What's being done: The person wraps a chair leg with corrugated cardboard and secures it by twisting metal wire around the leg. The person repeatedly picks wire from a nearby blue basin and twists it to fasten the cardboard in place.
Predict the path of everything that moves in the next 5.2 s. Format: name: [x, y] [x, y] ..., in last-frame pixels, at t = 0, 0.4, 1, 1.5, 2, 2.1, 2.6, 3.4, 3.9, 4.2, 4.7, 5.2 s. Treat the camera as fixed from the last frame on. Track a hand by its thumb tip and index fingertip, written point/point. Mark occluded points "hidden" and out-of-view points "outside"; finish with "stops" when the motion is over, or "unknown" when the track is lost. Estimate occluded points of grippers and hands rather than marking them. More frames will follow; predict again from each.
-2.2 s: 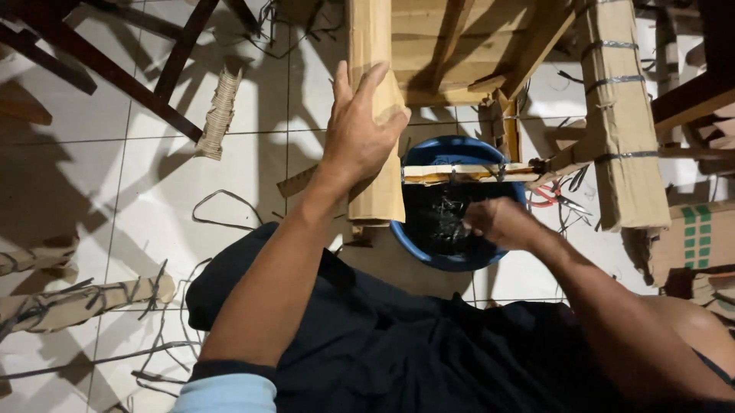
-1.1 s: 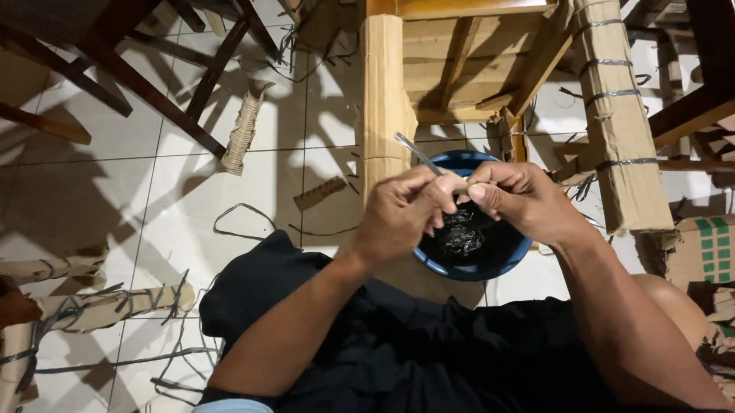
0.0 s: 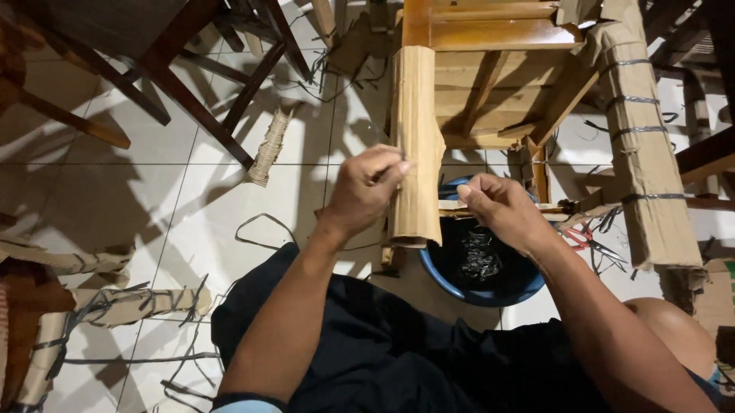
dark wire tie: [431, 174] [437, 165] [435, 166] [422, 156] [409, 159] [408, 161] [418, 174] [414, 189] [420, 186] [414, 188] [414, 187] [406, 191]
left hand: [408, 166]/[403, 180] [430, 172]/[434, 174] [433, 173]/[429, 190] [421, 166]/[410, 186] [408, 166]/[398, 145] [405, 171]/[395, 144] [413, 199]/[410, 184] [389, 190]/[387, 200] [391, 169]/[396, 186] [381, 162]/[388, 185] [378, 161]/[384, 183] [368, 173]/[365, 200]
right hand: [461, 192]/[467, 208] [457, 178]/[458, 196] [500, 148]/[497, 125] [430, 182]/[428, 160] [428, 184]/[422, 174] [427, 186]/[422, 177] [426, 184]/[426, 193] [438, 190]/[446, 202] [433, 193]/[437, 205] [432, 190]/[438, 205] [435, 194]/[437, 210] [433, 197]/[436, 212]

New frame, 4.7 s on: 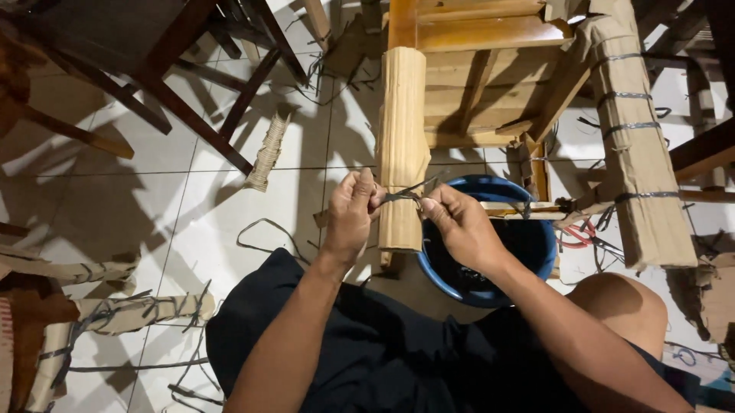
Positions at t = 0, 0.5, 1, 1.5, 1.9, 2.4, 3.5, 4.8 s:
dark wire tie: [403, 194] [395, 198] [395, 196] [391, 196] [390, 197] [406, 193] [419, 187] [401, 189]
left hand: [366, 169]/[372, 191] [354, 182]/[353, 209] [323, 156]/[325, 182] [317, 155]/[325, 173] [362, 185]/[355, 227] [401, 172]/[413, 187] [417, 188]/[416, 190] [402, 199]/[398, 154]
right hand: [425, 200]/[427, 216] [424, 202]/[426, 218] [428, 197]/[441, 223] [426, 211]/[416, 193] [431, 219]/[412, 205] [433, 217]/[415, 204] [429, 195]/[428, 189] [417, 202]/[408, 192]

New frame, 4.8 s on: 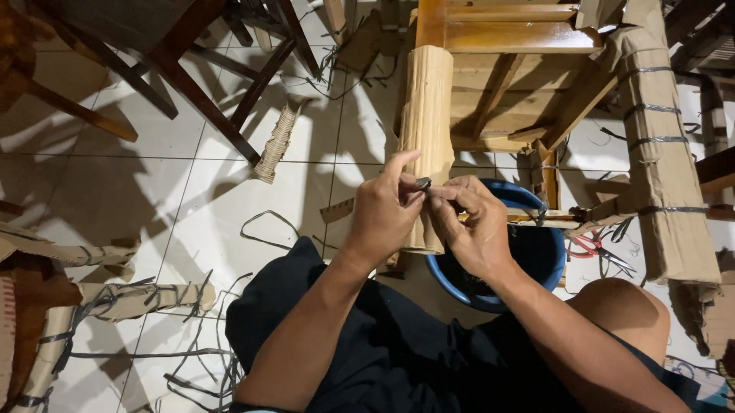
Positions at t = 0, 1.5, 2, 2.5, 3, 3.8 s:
left hand: [421, 196]/[421, 150] [405, 185]/[410, 193] [397, 177]/[397, 193] [443, 141]/[398, 101] [448, 111]/[400, 77] [439, 95]/[407, 41]
right hand: [438, 200]/[429, 190] [472, 155]/[464, 171] [461, 163]/[460, 180] [448, 180]/[445, 145] [426, 157]/[440, 119] [431, 174]/[443, 138]

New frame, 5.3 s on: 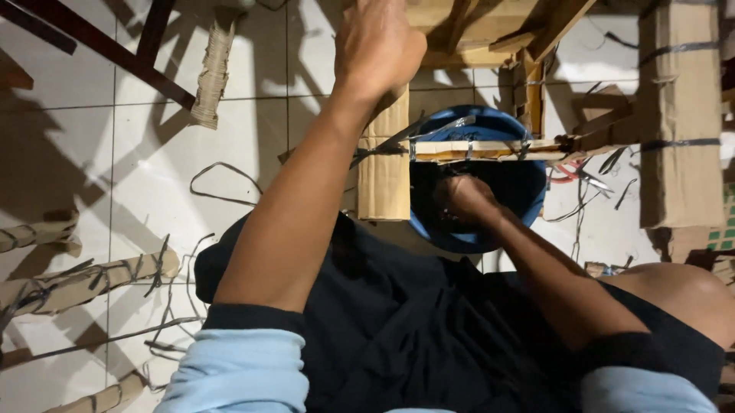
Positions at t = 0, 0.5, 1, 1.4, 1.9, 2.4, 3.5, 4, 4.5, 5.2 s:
corrugated cardboard sleeve: [386, 115] [387, 90] [390, 118] [390, 117] [383, 111] stops
dark wire tie: [446, 189] [457, 162] [490, 42] [443, 4] outside [386, 29] outside outside outside outside
left hand: [391, 43]/[408, 11] [391, 41]/outside [407, 50]/outside [436, 42]/outside outside/[360, 10] [366, 77]/[360, 89] [406, 10]/[411, 12] [400, 18]/[400, 33] outside/[403, 9] [398, 9]/[396, 29]
right hand: [450, 191]/[458, 195] [468, 156]/[464, 168] [482, 31]/[481, 51] [443, 3]/[439, 28] [432, 13]/[427, 36] [400, 45]/[389, 57] outside/[419, 19] outside [402, 10]/[408, 5] outside

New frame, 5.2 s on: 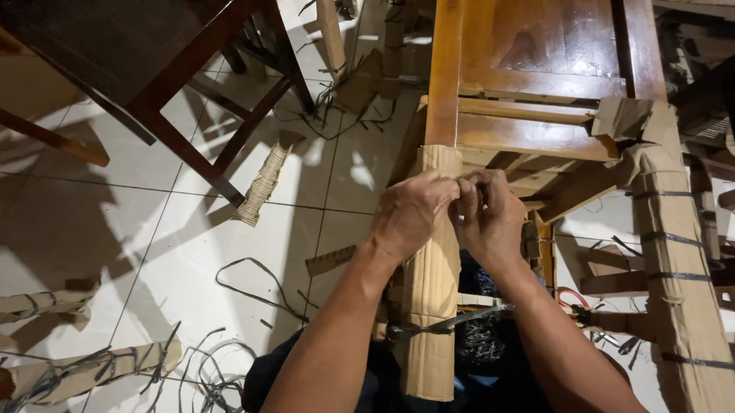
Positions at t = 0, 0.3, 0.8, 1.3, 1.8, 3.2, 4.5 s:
dark wire tie: [457, 184] [450, 179] [451, 188] [456, 194] [455, 194] [460, 200] [451, 194]
left hand: [450, 190]/[446, 202] [454, 192]/[453, 193] [448, 181]/[445, 184] [454, 197]/[453, 193] [436, 196]/[437, 204] [456, 177]/[454, 184] [447, 183]/[453, 181]
right hand: [464, 180]/[465, 184] [464, 183]/[463, 189] [456, 193]/[457, 201] [456, 189]/[452, 202] [467, 188]/[470, 195] [495, 176]/[487, 195] [457, 201]/[454, 203]

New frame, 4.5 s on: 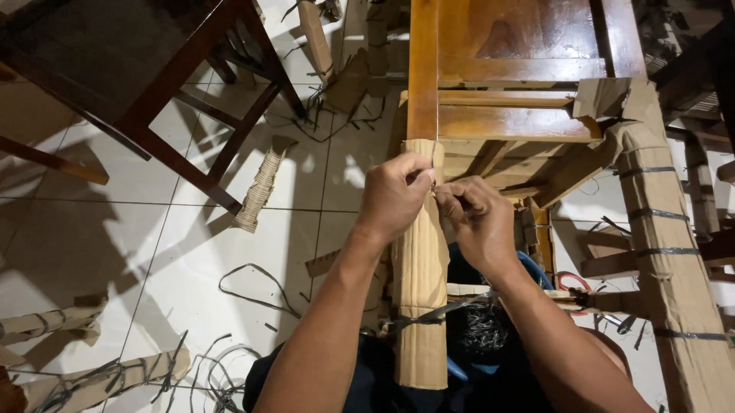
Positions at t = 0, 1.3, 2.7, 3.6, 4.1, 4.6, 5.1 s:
left hand: [430, 175]/[435, 173] [427, 183]/[424, 158] [420, 183]/[413, 165] [407, 189]/[406, 171] [406, 194]/[408, 180] [416, 191]/[416, 191] [404, 176]/[408, 184]
right hand: [440, 193]/[438, 195] [443, 192]/[433, 178] [438, 170]/[434, 158] [467, 161]/[467, 169] [468, 163]/[466, 170] [468, 159]/[462, 167] [434, 182]/[439, 184]

